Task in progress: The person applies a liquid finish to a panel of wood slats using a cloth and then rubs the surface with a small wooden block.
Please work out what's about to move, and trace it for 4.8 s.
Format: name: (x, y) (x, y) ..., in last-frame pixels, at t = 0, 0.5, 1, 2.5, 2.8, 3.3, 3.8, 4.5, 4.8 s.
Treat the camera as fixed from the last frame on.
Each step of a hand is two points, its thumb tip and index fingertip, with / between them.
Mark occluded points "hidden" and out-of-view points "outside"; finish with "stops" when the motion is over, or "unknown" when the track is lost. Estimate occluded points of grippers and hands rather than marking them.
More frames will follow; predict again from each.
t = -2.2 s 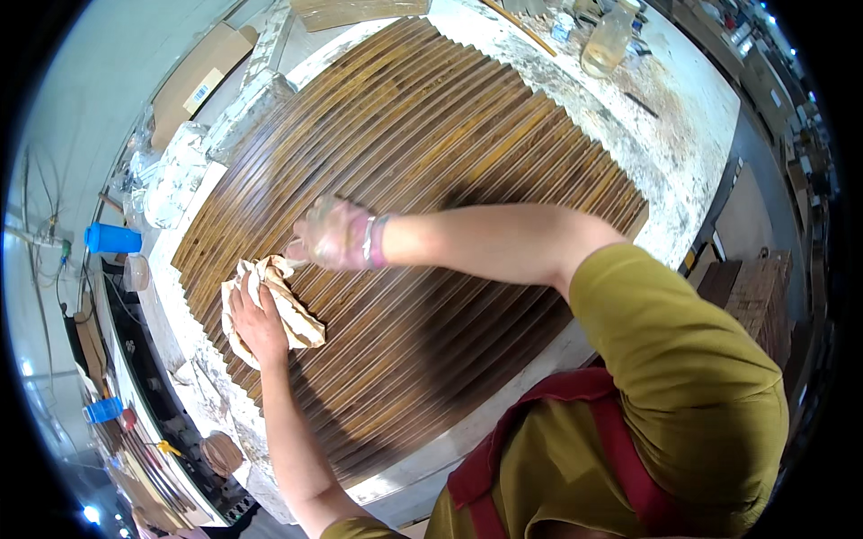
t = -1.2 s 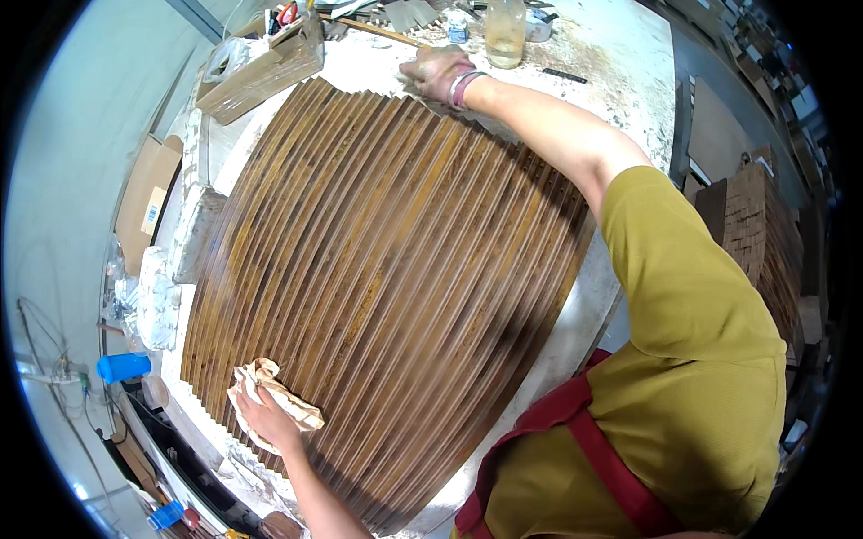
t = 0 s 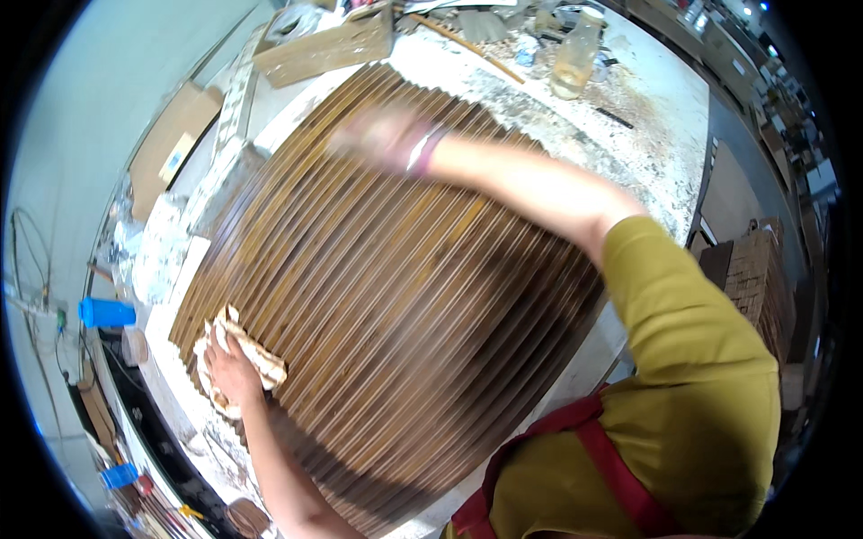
cream cloth rag: (240, 358) (239, 361) (237, 358) (230, 311) (231, 308) (229, 298) (229, 310) stops
small sanding block: (333, 150) (333, 156) (355, 114) (278, 202) (357, 83) (231, 241) (258, 192) (370, 73) (299, 116)
left hand: (228, 336)/(212, 329) (227, 343)/(212, 334) (228, 340)/(213, 331) (220, 294)/(206, 288) (222, 290)/(207, 284) (219, 276)/(205, 271) (219, 293)/(205, 286) unknown
right hand: (335, 147)/(362, 152) (340, 157)/(350, 158) (361, 118)/(361, 116) (289, 193)/(288, 196) (368, 82)/(376, 80) (237, 214)/(246, 208) (256, 177)/(266, 161) (376, 71)/(374, 68) (301, 116)/(308, 113)

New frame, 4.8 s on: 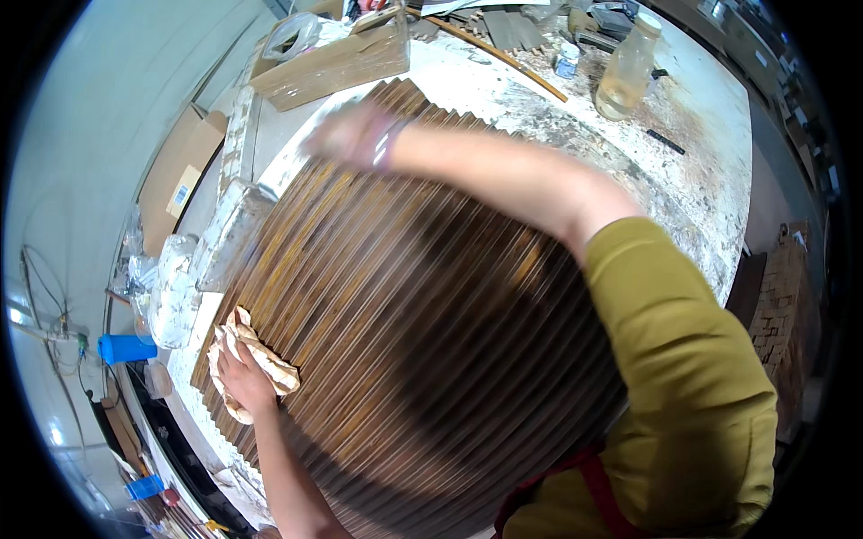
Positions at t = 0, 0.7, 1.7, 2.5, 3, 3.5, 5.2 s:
cream cloth rag: (252, 360) (250, 359) (253, 358) (449, 326) (472, 190) (476, 190) (472, 180)
small sanding block: (309, 150) (414, 69) (291, 172) (280, 318) (295, 284) (261, 356) (300, 324)
left hand: (239, 345)/(224, 338) (239, 342)/(223, 334) (238, 340)/(227, 341) (265, 381)/(243, 351) (284, 306)/(287, 273) (268, 369)/(253, 358) (298, 354)/(287, 345)
right hand: (310, 153)/(319, 145) (411, 74)/(419, 67) (282, 185)/(306, 175) (389, 308)/(393, 255) (453, 229)/(428, 189) (458, 203)/(424, 178) (457, 188)/(436, 166)

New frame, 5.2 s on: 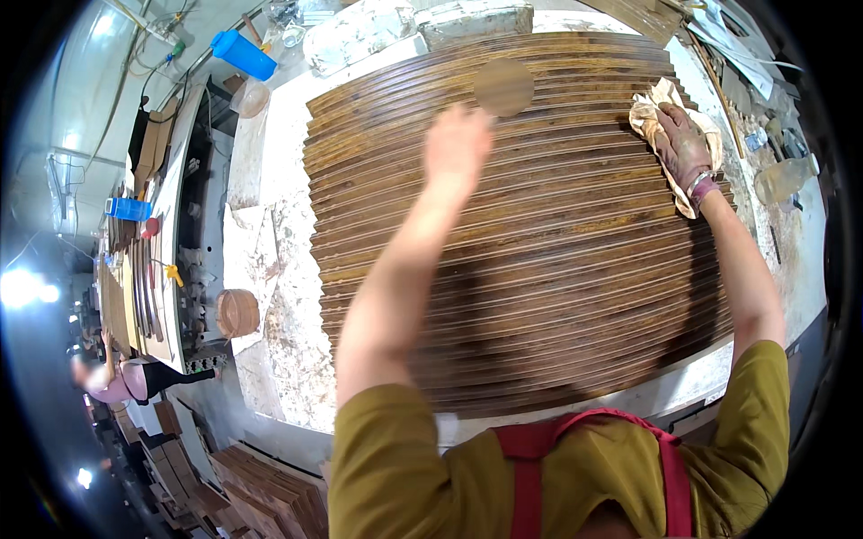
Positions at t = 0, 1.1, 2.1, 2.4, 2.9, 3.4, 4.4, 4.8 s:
cream cloth rag: (674, 139) (631, 114) (638, 112) (636, 114) (635, 111) (638, 115) (634, 110) (632, 112)
small sanding block: (485, 120) (299, 148) (400, 106) (333, 138) (570, 56) (396, 72) (548, 43) (281, 112)
left hand: (469, 137)/(465, 124) (316, 140)/(308, 142) (384, 120)/(379, 114) (320, 145)/(310, 144) (559, 61)/(549, 49) (383, 82)/(378, 84) (542, 45)/(533, 33) (298, 100)/(289, 101)
right hand: (662, 134)/(659, 111) (596, 97)/(603, 72) (613, 99)/(617, 77) (611, 95)/(614, 73) (604, 95)/(612, 75) stops

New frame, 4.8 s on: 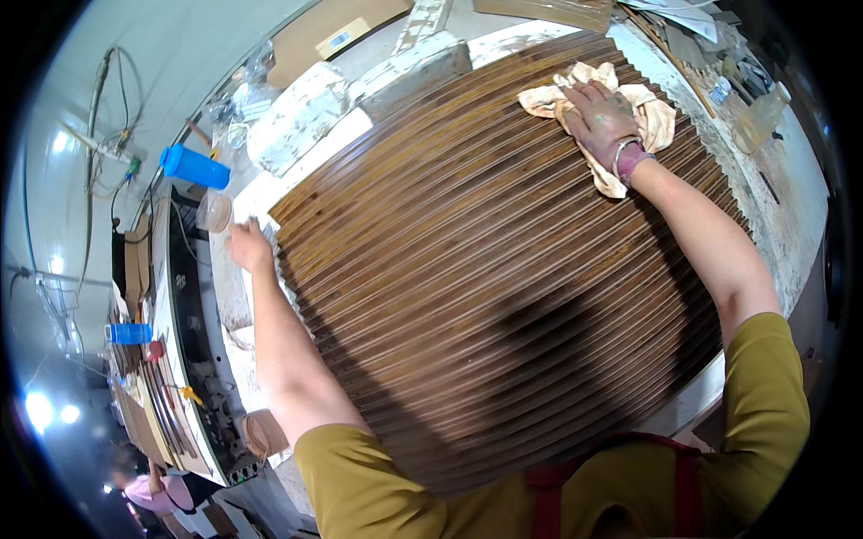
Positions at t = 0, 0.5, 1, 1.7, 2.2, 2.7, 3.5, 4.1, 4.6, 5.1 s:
small sanding block: (252, 222) (299, 172) (246, 226) (259, 235) (367, 146) (270, 258) (342, 155) (250, 270) (251, 309) (270, 359)
left hand: (265, 206)/(257, 208) (311, 173)/(307, 173) (255, 214)/(254, 220) (266, 225)/(259, 226) (360, 155)/(355, 154) (277, 249)/(271, 253) (275, 209)/(273, 218) (263, 268)/(260, 272) (251, 315)/(247, 321) (293, 396)/(267, 383)

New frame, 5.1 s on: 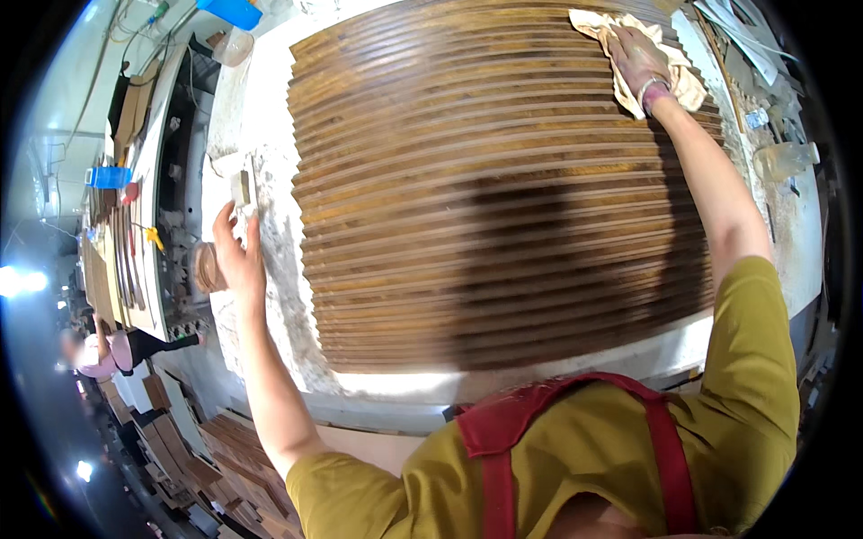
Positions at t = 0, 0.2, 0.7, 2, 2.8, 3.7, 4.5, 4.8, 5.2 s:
cream cloth rag: (639, 59) (623, 66) (571, 228) (694, 156) (697, 162) (679, 161) (732, 213) (687, 257) (717, 278)
small sanding block: (241, 187) (241, 187) (241, 187) (461, 160) (326, 171) hidden hidden hidden hidden
left hand: (251, 225)/(229, 209) (315, 336)/(283, 315) (406, 344)/(358, 300) (443, 173)/(440, 149) (336, 183)/(325, 166) (326, 255)/(295, 212) (493, 357)/(465, 286) (491, 354)/(461, 287) unknown
right hand: (610, 40)/(613, 28) (627, 22)/(615, 15) (556, 235)/(548, 211) (670, 144)/(684, 120) (672, 145)/(685, 122) (657, 141)/(654, 145) (691, 207)/(687, 204) (690, 257)/(686, 256) (731, 268)/(724, 244)

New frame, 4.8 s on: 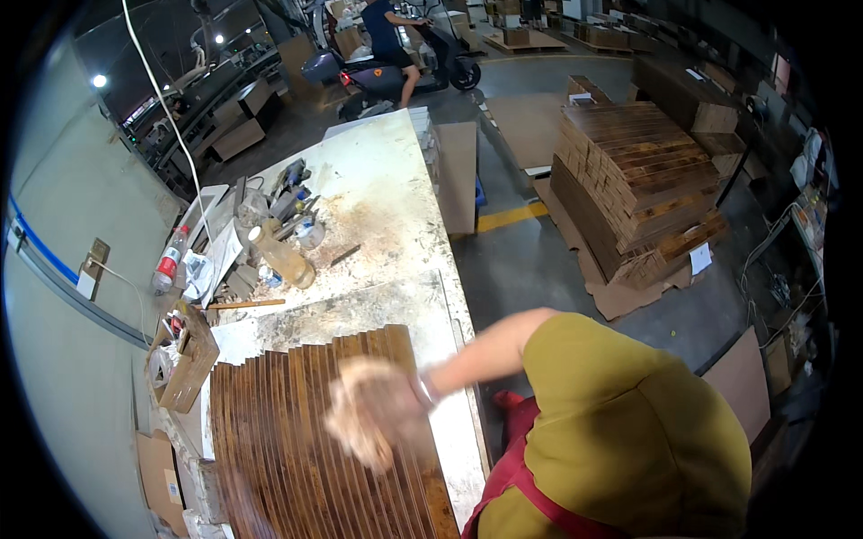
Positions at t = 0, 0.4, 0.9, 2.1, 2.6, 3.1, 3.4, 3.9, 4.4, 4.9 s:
cream cloth rag: (367, 411) (358, 413) (381, 376) (402, 512) (423, 521) (413, 520) (421, 508) (405, 478) (403, 288) (360, 362)
right hand: (364, 412)/(368, 408) (342, 411)/(332, 411) (340, 357)/(334, 369) (419, 476)/(403, 482) (410, 521)/(390, 521) (427, 507)/(400, 517) (428, 496)/(407, 508) (415, 505)/(396, 498) (375, 297)/(369, 292) (354, 365)/(336, 353)

